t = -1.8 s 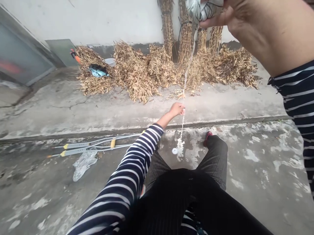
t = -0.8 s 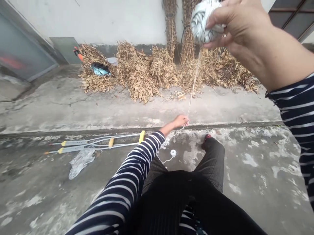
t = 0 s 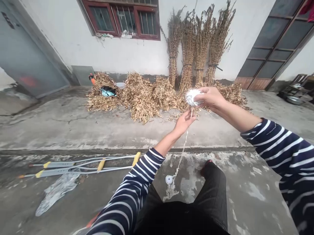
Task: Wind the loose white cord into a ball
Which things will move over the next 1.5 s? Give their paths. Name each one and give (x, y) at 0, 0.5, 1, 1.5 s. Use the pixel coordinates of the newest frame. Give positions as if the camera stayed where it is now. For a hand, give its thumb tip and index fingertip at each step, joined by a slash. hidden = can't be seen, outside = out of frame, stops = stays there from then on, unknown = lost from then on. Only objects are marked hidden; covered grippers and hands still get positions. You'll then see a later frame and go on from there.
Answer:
ball of white cord: (193, 98) (200, 110) (198, 131) (201, 115)
loose white cord: (186, 136) (183, 139) (183, 143) (190, 145)
left hand: (194, 118)/(193, 113) (195, 124)/(193, 131) (195, 118)/(192, 124) (196, 142)/(196, 141)
right hand: (192, 101)/(194, 95) (200, 117)/(199, 108) (202, 137)/(195, 126) (203, 118)/(200, 109)

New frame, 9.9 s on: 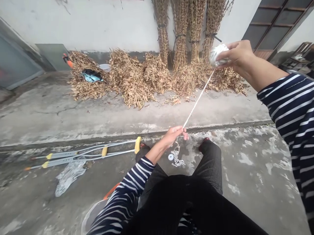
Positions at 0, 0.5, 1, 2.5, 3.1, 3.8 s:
ball of white cord: (219, 55) (216, 40) (212, 15) outside (190, 69) (192, 96)
loose white cord: (184, 128) (169, 137) (186, 115) (184, 134) (191, 116) (180, 128)
left hand: (185, 127)/(185, 132) (166, 140)/(166, 145) (183, 96)/(184, 89) (177, 137)/(175, 136) (198, 95)/(197, 98) (191, 117)/(187, 125)

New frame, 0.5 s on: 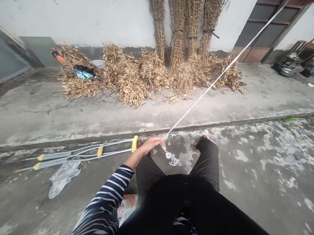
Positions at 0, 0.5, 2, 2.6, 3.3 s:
ball of white cord: (214, 37) (209, 9) outside (187, 67) (189, 95)
loose white cord: (166, 137) (183, 115) (181, 134) (188, 115) (177, 128)
left hand: (163, 140)/(163, 145) (180, 95)/(181, 87) (175, 137)/(172, 135) (195, 95)/(194, 97) (188, 117)/(184, 125)

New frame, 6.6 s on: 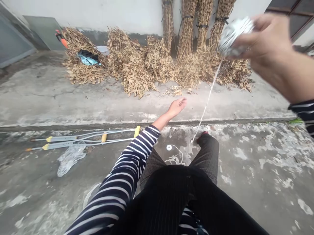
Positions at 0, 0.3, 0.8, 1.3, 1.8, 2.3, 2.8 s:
ball of white cord: (236, 37) (206, 64) (210, 71) (202, 77) (207, 75) (201, 94) (192, 117)
loose white cord: (200, 125) (174, 124) (192, 125) (189, 121) (191, 123) (188, 129) (177, 133)
left hand: (187, 105)/(187, 100) (202, 83)/(202, 83) (202, 114)/(200, 120) (197, 90)/(195, 85) (200, 102)/(199, 104) (203, 111)/(199, 117) (192, 105)/(189, 111)
right hand: (221, 49)/(227, 35) (200, 71)/(204, 58) (205, 75)/(212, 66) (199, 80)/(203, 70) (203, 78)/(206, 71) (198, 100)/(204, 90) (194, 122)/(192, 112)

